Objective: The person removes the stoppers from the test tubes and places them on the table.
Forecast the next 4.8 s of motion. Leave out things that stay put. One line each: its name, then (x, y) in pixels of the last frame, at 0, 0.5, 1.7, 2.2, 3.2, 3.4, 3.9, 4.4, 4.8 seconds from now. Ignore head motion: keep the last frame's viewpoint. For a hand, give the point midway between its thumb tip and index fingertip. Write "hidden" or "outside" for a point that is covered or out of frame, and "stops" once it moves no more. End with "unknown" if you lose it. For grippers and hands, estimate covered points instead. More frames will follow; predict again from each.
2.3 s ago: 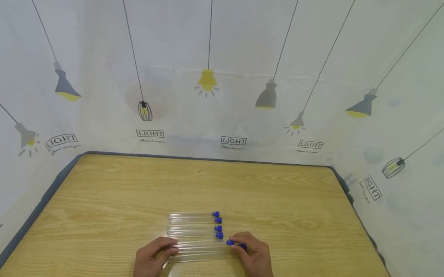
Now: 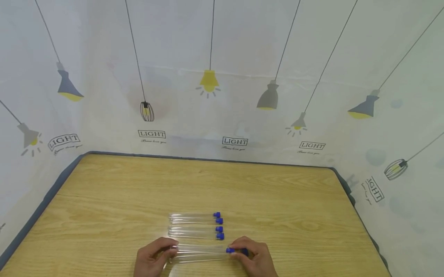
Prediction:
blue stopper: (230, 250) (232, 247) (239, 238) (240, 237) (242, 238) (242, 238) stops
right hand: (231, 245) (232, 242) (240, 233) stops

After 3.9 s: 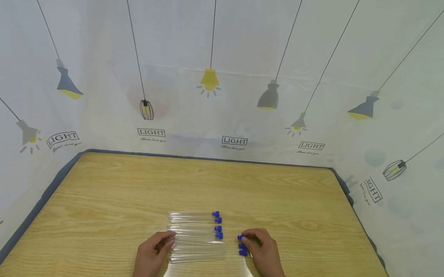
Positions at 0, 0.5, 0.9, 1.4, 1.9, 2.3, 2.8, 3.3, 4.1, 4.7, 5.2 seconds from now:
blue stopper: (219, 235) (219, 235) (219, 235) (219, 235) (219, 235) (219, 235) (219, 235) (219, 235) (219, 235) (224, 233) (227, 230)
left hand: (178, 233) (178, 233) (178, 233) (178, 234) (178, 233) (170, 227) (169, 226) (171, 227) (171, 228) (174, 228) (174, 228)
right hand: (242, 231) (242, 232) (242, 232) (242, 231) (242, 230) (242, 228) (238, 227) (228, 229) (225, 232) (228, 230) (229, 228)

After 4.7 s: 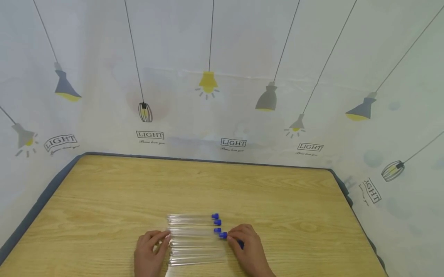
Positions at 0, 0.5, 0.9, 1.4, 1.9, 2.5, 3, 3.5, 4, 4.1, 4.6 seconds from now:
clear test tube: (196, 233) (198, 232) (198, 234) (199, 238) (199, 239) stops
left hand: (173, 230) (173, 231) (175, 233) (176, 234) (178, 236) stops

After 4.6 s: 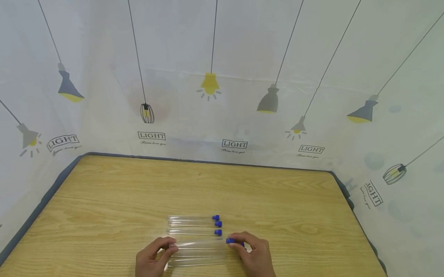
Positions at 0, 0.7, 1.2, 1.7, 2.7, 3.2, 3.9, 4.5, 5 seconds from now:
blue stopper: (230, 241) (231, 250) (232, 252) (231, 254) (232, 244) (234, 241) (233, 247) (232, 246) (229, 248)
right hand: (230, 235) (231, 244) (232, 246) (231, 249) (232, 239) (234, 236) (233, 242) (232, 240) (227, 244)

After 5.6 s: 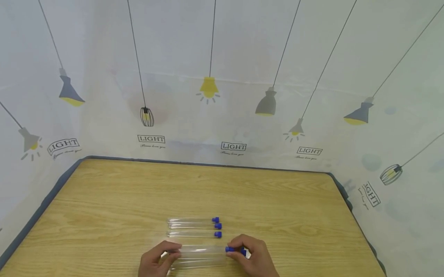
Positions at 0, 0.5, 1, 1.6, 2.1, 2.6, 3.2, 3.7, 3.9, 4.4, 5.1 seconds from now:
clear test tube: (200, 250) (200, 250) (165, 233) (182, 239) (189, 238) (191, 240) (192, 239) (192, 239) stops
blue stopper: (230, 249) (230, 251) (269, 232) (248, 235) (241, 236) (239, 238) (241, 241) (242, 237) (241, 237) (238, 240) (235, 237)
left hand: (184, 245) (182, 244) (148, 233) (167, 234) (170, 234) (172, 235) (174, 234) (175, 235) stops
right hand: (229, 245) (229, 248) (264, 229) (246, 228) (240, 229) (239, 231) (240, 229) (244, 228) stops

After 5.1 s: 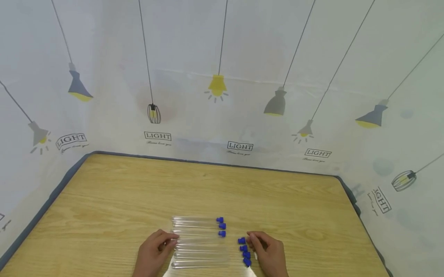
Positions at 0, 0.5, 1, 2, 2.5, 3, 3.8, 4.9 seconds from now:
left hand: (181, 236) (178, 231) (179, 232) (179, 232) (179, 232) (178, 233) (172, 227) (173, 229)
right hand: (248, 230) (248, 228) (244, 226) (238, 229) (243, 233) (244, 233) (242, 228) (228, 231)

